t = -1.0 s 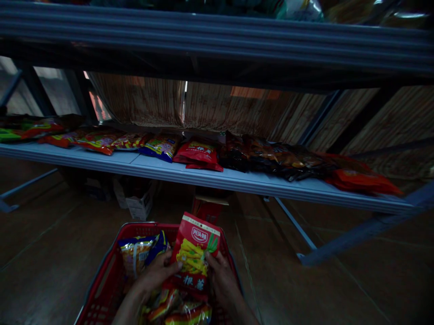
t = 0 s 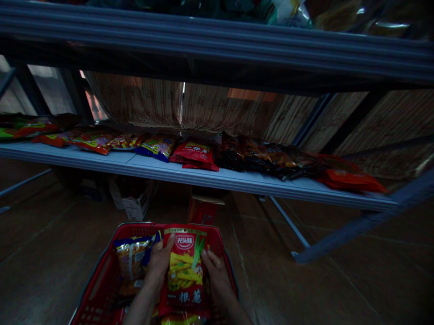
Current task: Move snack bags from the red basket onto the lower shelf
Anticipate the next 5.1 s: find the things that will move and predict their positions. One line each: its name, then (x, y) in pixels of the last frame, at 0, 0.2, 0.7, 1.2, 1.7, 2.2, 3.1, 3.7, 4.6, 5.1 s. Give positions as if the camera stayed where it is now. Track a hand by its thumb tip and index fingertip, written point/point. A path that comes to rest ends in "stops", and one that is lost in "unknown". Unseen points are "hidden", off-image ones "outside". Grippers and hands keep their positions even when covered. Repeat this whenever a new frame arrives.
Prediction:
red snack bag with yellow sticks: (184, 270) (190, 269) (192, 269) (186, 247) (186, 246) (185, 246) (189, 249) (201, 248) (191, 253) (194, 251)
left hand: (177, 234)/(179, 239) (186, 240)/(188, 241) (178, 235)/(182, 237) (172, 235)/(176, 242) (170, 235)/(173, 241) (170, 234)/(172, 243) (173, 235)/(176, 242) (181, 246)/(179, 240) (182, 244)/(187, 243) unknown
right hand: (202, 251)/(195, 250) (204, 244)/(198, 245) (203, 249)/(198, 245) (201, 261)/(196, 250) (200, 257)/(199, 253) (204, 261)/(202, 257) (210, 255)/(208, 253) (213, 249)/(209, 243) (207, 253)/(200, 251) (210, 251)/(204, 247)

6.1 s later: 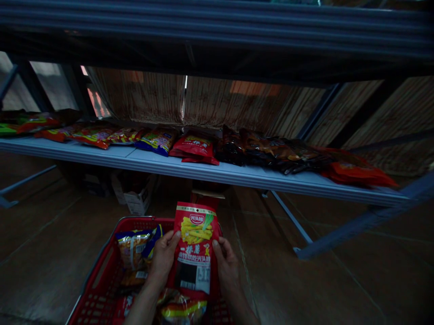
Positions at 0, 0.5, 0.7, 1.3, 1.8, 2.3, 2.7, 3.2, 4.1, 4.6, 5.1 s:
red snack bag with yellow sticks: (195, 250) (198, 254) (191, 247) (201, 243) (200, 239) (192, 237) (192, 213) (199, 139) (196, 138) (197, 141) (199, 145)
left hand: (181, 233)/(184, 234) (186, 238)/(191, 243) (183, 235)/(187, 238) (193, 251)/(200, 249) (186, 260)/(191, 247) (171, 250)/(180, 247) (171, 239)/(176, 228) (186, 145)/(186, 141) (185, 137)/(189, 137) (186, 139)/(186, 141) (190, 140)/(190, 140)
right hand: (213, 241)/(213, 243) (216, 241)/(214, 241) (211, 248)/(214, 237) (195, 276)/(202, 242) (212, 264)/(205, 245) (205, 257)/(196, 245) (201, 251)/(193, 236) (208, 144)/(213, 138) (205, 135)/(209, 132) (188, 138)/(190, 134) (189, 137)/(189, 134)

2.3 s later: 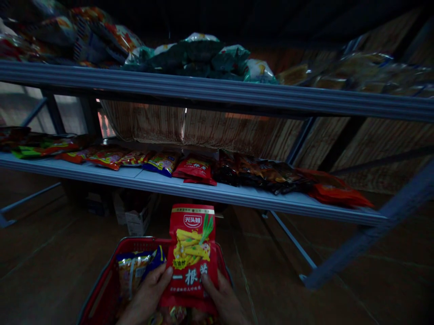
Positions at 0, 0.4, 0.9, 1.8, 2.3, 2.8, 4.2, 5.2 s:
red snack bag with yellow sticks: (193, 253) (193, 228) (199, 164) (196, 162) (196, 164) (198, 168) (199, 163) (199, 163)
left hand: (174, 265)/(181, 264) (176, 251)/(179, 243) (188, 168)/(188, 165) (187, 161)/(190, 160) (187, 162)/(187, 164) (191, 163)/(191, 162) (160, 263)/(160, 258) (187, 260)/(188, 261)
right hand: (205, 271)/(197, 262) (202, 262)/(194, 250) (206, 168)/(210, 163) (204, 160)/(207, 157) (189, 162)/(191, 158) (190, 161)/(190, 157) unknown

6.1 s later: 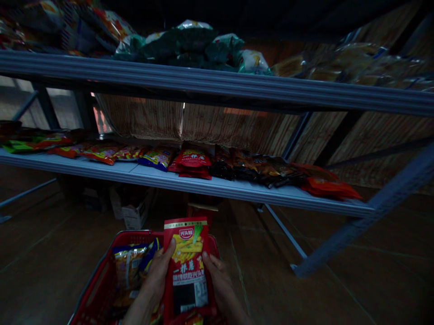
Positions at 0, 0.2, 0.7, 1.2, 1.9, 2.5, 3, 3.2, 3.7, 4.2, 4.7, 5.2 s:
red snack bag with yellow sticks: (188, 268) (188, 267) (192, 261) (184, 250) (193, 239) (192, 238) (189, 239) (174, 241) (169, 258) (176, 260) (175, 261) (178, 256)
left hand: (179, 241)/(182, 242) (179, 242)/(180, 240) (178, 249)/(181, 251) unknown
right hand: (204, 252)/(195, 255) (204, 251)/(195, 253) (206, 247)/(200, 252) (201, 258)/(193, 255) (205, 252)/(198, 251) (203, 252)/(196, 250) (199, 256)/(194, 251) (184, 275)/(185, 254) (189, 268)/(187, 255) (193, 261)/(188, 257) (192, 262)/(188, 260) (196, 259)/(192, 257)

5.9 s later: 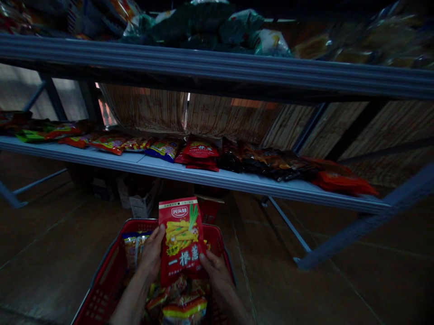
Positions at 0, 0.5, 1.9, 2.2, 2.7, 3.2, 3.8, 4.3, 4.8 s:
red snack bag with yellow sticks: (182, 238) (191, 232) (177, 232) (181, 242) (183, 240) (185, 219) (202, 140) (204, 145) (200, 145)
left hand: (167, 226)/(170, 223) (184, 260)/(183, 245) unknown
right hand: (201, 253)/(194, 248) (206, 249)/(200, 246) (184, 281)/(178, 259) (205, 248)/(202, 238) (200, 248)/(195, 242) (205, 234)/(197, 223) (216, 145)/(221, 135) (217, 144)/(214, 142) (198, 139)/(197, 140)

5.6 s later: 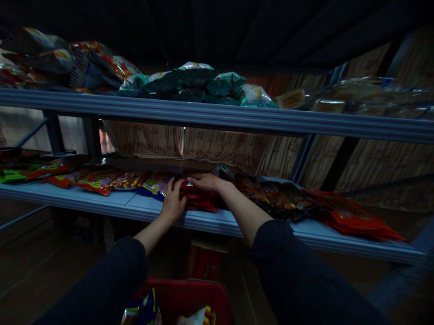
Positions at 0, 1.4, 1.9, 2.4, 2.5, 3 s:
red snack bag with yellow sticks: (193, 185) (193, 184) (194, 184) (196, 182) (197, 181) (204, 185)
left hand: (184, 196)/(185, 180) (188, 183)/(185, 177) (191, 182)/(187, 177) (191, 183)/(184, 172) (192, 182)/(185, 172) (195, 181)/(193, 177)

